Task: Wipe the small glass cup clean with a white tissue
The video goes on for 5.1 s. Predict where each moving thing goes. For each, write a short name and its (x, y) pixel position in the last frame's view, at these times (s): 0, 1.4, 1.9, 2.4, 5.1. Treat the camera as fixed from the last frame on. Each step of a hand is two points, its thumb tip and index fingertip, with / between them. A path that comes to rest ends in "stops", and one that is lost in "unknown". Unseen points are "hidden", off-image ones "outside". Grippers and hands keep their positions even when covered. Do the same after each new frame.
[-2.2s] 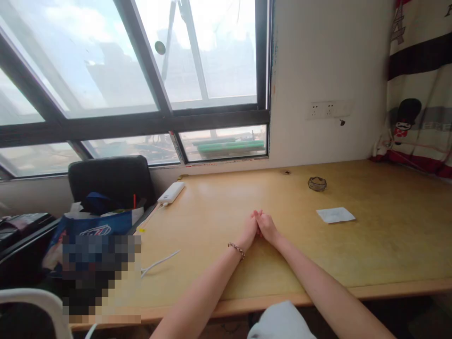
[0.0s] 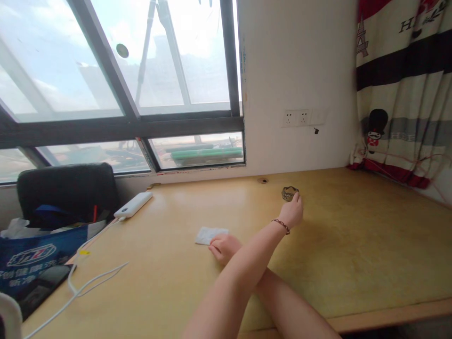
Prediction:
small clear glass cup: (290, 194) hidden (171, 208) (165, 210) (165, 210)
white tissue: (211, 235) (195, 242) (192, 241) (190, 245) (134, 269)
right hand: (210, 250)/(211, 253) (204, 257)/(201, 255) (207, 257)/(200, 252) (203, 262)/(196, 256) unknown

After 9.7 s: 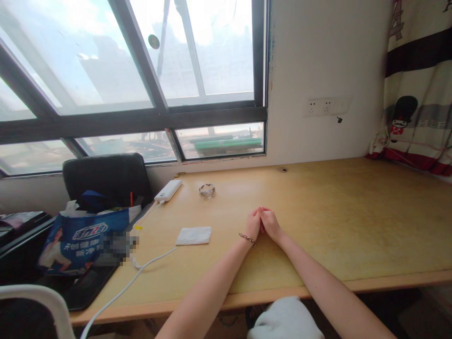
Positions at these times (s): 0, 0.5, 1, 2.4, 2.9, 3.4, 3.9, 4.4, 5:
small clear glass cup: (207, 191) (207, 191) (207, 191) (207, 191) (207, 191) (207, 191) (207, 191) (208, 190) (229, 190)
white tissue: (194, 236) (194, 236) (194, 236) (194, 236) (262, 215) (263, 214) (264, 213) (267, 214) (267, 209)
left hand: (264, 209)/(271, 212) (263, 208)/(270, 213) (259, 209)/(261, 215) (242, 215)/(241, 211) (255, 221)/(258, 216) (251, 211)/(252, 215) (252, 209)/(251, 211) (217, 195)/(211, 189) (233, 199)/(232, 196)

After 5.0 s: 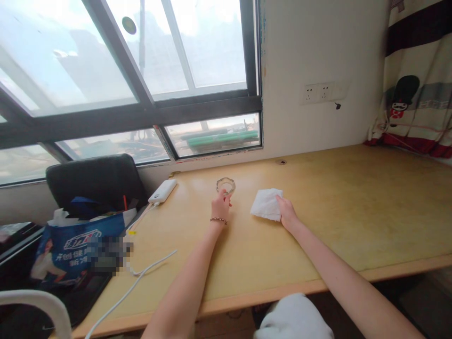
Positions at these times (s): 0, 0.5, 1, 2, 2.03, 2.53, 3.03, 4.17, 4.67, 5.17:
small clear glass cup: (225, 186) (268, 199) (255, 200) (261, 204) (261, 203) (262, 207) (268, 202) (265, 204) (263, 208) (265, 205)
white tissue: (267, 204) (273, 204) (272, 198) (271, 206) (270, 206) (271, 212) (272, 214) stops
left hand: (231, 196)/(229, 193) (266, 211)/(257, 197) (258, 206)/(256, 207) (265, 211)/(261, 210) (265, 211)/(261, 210) (266, 215)/(262, 215) (267, 211)/(267, 205) (261, 206)/(266, 203) (251, 200)/(265, 211) (264, 208)/(267, 202)
right hand: (275, 195)/(271, 199) (273, 195)/(270, 195) (284, 191)/(270, 191) (272, 201)/(270, 203) (271, 201)/(269, 203) (270, 201)/(271, 208) (270, 202)/(270, 214) (263, 206)/(263, 216) (268, 204)/(270, 204) (268, 201)/(268, 210)

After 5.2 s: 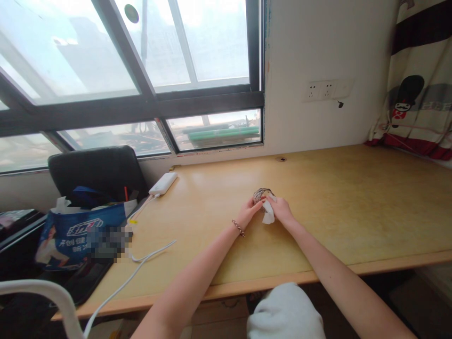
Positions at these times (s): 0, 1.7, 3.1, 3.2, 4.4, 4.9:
right hand: (267, 196)/(266, 205) (266, 197)/(269, 205) (265, 200)/(269, 208) (265, 199)/(268, 209) (270, 191)/(257, 196) (273, 190)/(261, 195)

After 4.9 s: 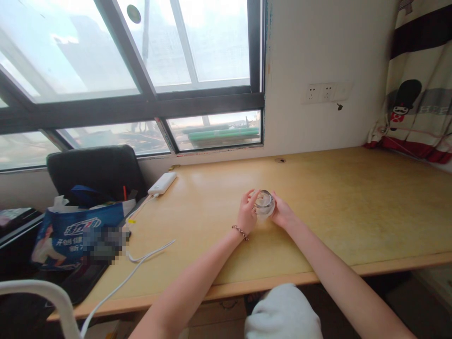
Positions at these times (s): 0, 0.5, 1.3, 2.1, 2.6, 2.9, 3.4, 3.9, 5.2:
small clear glass cup: (265, 202) (278, 198) (267, 196) (262, 198) (260, 199) (258, 202) (262, 197) (257, 201) (259, 199)
white tissue: (264, 210) (278, 207) (274, 204) (256, 201) (253, 200) (250, 199) (257, 195) stops
left hand: (255, 209)/(260, 192) (274, 217)/(273, 200) (264, 206)/(269, 199) (257, 197)/(262, 200) (256, 199)/(256, 197) (248, 193)/(249, 197) (254, 198)/(259, 197) (250, 194)/(256, 196) (253, 200)/(259, 198)
right hand: (272, 191)/(260, 195) (280, 194)/(278, 193) (276, 191)/(267, 190) (269, 193)/(262, 193) (257, 210)/(259, 190) (254, 218)/(260, 191) (256, 209)/(264, 186) (259, 210)/(255, 192) (263, 210)/(263, 185)

